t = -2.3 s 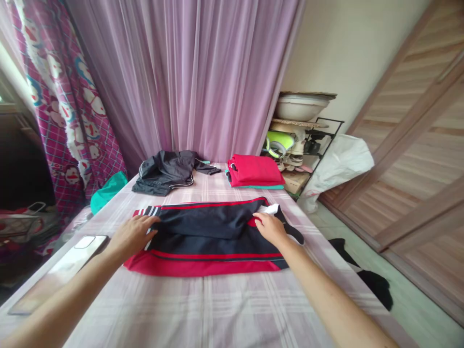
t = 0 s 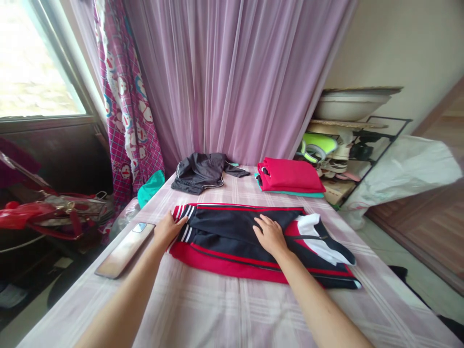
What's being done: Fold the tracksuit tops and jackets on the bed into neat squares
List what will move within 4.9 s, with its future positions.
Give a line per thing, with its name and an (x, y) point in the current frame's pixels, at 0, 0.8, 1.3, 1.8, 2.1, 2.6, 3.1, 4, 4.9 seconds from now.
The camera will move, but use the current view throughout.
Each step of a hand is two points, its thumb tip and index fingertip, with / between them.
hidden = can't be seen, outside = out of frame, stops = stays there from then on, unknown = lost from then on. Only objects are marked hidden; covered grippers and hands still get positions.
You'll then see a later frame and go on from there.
red and navy tracksuit jacket: (243, 242) (248, 241) (269, 242) (268, 244) (264, 239) (257, 235) (237, 228) (239, 242) (240, 237)
right hand: (256, 226)/(254, 219) (292, 235)/(284, 227) (303, 233)/(295, 225) (303, 234)/(295, 226) (318, 235)/(329, 229) (292, 199)/(291, 194) (269, 219)/(270, 221) (273, 247)/(274, 261) (278, 240)/(277, 247)

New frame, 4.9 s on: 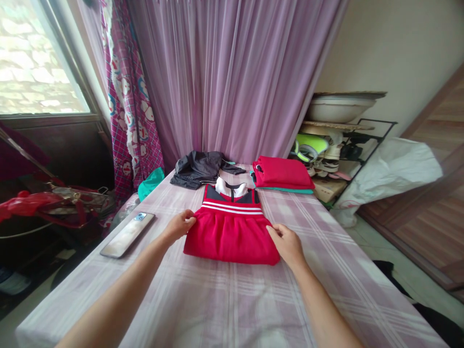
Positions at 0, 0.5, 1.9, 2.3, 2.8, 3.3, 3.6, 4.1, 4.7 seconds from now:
left hand: (195, 222)/(196, 224) (206, 218)/(205, 208) (207, 209)/(206, 202) (234, 222)/(235, 210) (231, 222)/(233, 212) (225, 220)/(224, 210) (215, 222)/(216, 210) (192, 252)/(196, 234) (195, 234)/(198, 227)
right hand: (265, 228)/(265, 235) (260, 225)/(261, 214) (255, 213)/(255, 207) (255, 214)/(256, 211) (249, 221)/(248, 214) (232, 227)/(231, 216) (237, 232)/(234, 221) (267, 264)/(258, 240) (269, 250)/(263, 241)

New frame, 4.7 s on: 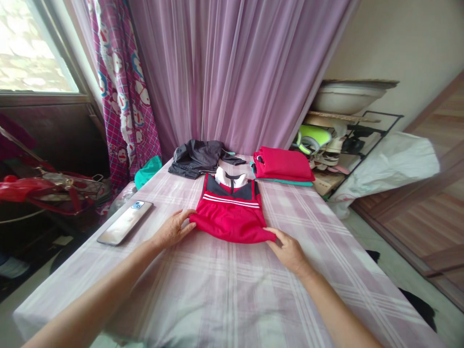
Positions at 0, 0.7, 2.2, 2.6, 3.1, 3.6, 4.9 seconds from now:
red and navy tracksuit jacket: (231, 211) (237, 219) (231, 219) stops
left hand: (195, 224)/(198, 217) (191, 200)/(191, 205) (222, 201)/(220, 193) (209, 207)/(210, 202) (198, 203)/(198, 201) (203, 204)/(201, 208) (221, 197)/(219, 194)
right hand: (269, 240)/(263, 231) (290, 214)/(286, 221) (244, 200)/(243, 196) (257, 204)/(254, 198) (263, 207)/(260, 203) (261, 208)/(261, 202) (231, 198)/(231, 192)

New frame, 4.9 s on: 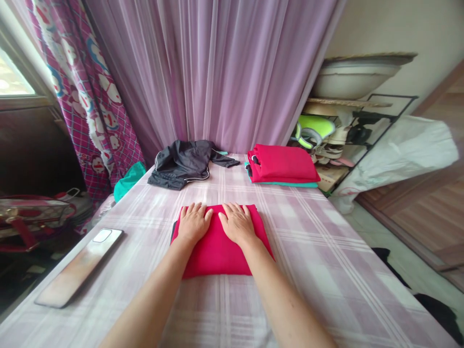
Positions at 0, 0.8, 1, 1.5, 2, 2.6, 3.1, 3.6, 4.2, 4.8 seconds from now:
left hand: (209, 212)/(208, 207) (209, 212)/(208, 206) (210, 212)/(208, 206) (211, 213)/(208, 207) (210, 213)/(208, 207) (210, 213)/(207, 207) (211, 213)/(208, 206) (213, 213)/(211, 205) (211, 227)/(207, 213) (198, 230)/(198, 218)
right hand: (221, 213)/(222, 204) (229, 214)/(232, 206) (229, 215)/(232, 206) (230, 215)/(232, 207) (229, 215)/(231, 207) (220, 215)/(219, 205) (234, 220)/(233, 210) (239, 222)/(238, 211) (239, 221)/(238, 211) (248, 228)/(244, 217)

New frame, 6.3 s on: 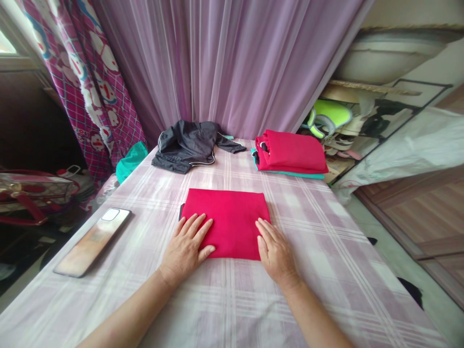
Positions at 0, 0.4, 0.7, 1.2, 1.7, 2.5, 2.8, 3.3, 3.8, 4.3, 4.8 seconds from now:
red and navy tracksuit jacket: (227, 222) (227, 222) (227, 222) (227, 223) (227, 222) (227, 223) (227, 223) (227, 222) (239, 201) (236, 207) (236, 207)
left hand: (215, 247)/(213, 221) (216, 254)/(210, 220) (205, 258)/(209, 229) (185, 250)/(188, 245) (187, 252)/(188, 247) (180, 234)/(177, 224) (181, 230)/(180, 219) (190, 216)/(186, 207) (199, 198)/(197, 183) (229, 181)/(230, 176) (227, 190)/(225, 182)
right hand: (260, 236)/(254, 222) (259, 237)/(253, 221) (261, 253)/(260, 228) (280, 253)/(273, 250) (279, 253)/(274, 249) (286, 245)/(281, 241) (281, 236)/(278, 228) (264, 224)/(266, 235) (279, 209)/(279, 212) (250, 174)/(249, 161) (251, 188)/(249, 184)

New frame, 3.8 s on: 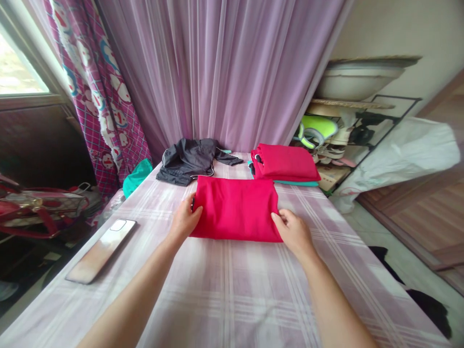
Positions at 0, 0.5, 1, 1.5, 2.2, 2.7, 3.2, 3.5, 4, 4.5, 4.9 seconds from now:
red and navy tracksuit jacket: (236, 209) (233, 215) (233, 215) (233, 215) (229, 215) (229, 215) (228, 218) (234, 218) stops
left hand: (198, 208)/(197, 194) (226, 191)/(227, 186) (225, 199)/(223, 193) (224, 206)/(222, 198) (205, 204)/(199, 205) (204, 206)/(199, 207) (197, 209)/(193, 205) (221, 201)/(220, 193) (224, 203)/(221, 194) (221, 203)/(220, 197) (207, 214)/(209, 206)
right hand: (273, 215)/(274, 218) (244, 184)/(243, 172) (248, 198)/(246, 194) (247, 197)/(246, 194) (247, 197)/(245, 194) (247, 198)/(244, 195) (244, 199)/(241, 196) (243, 199)/(240, 195) (243, 200)/(245, 193) (258, 213)/(256, 203) (269, 223)/(265, 215)

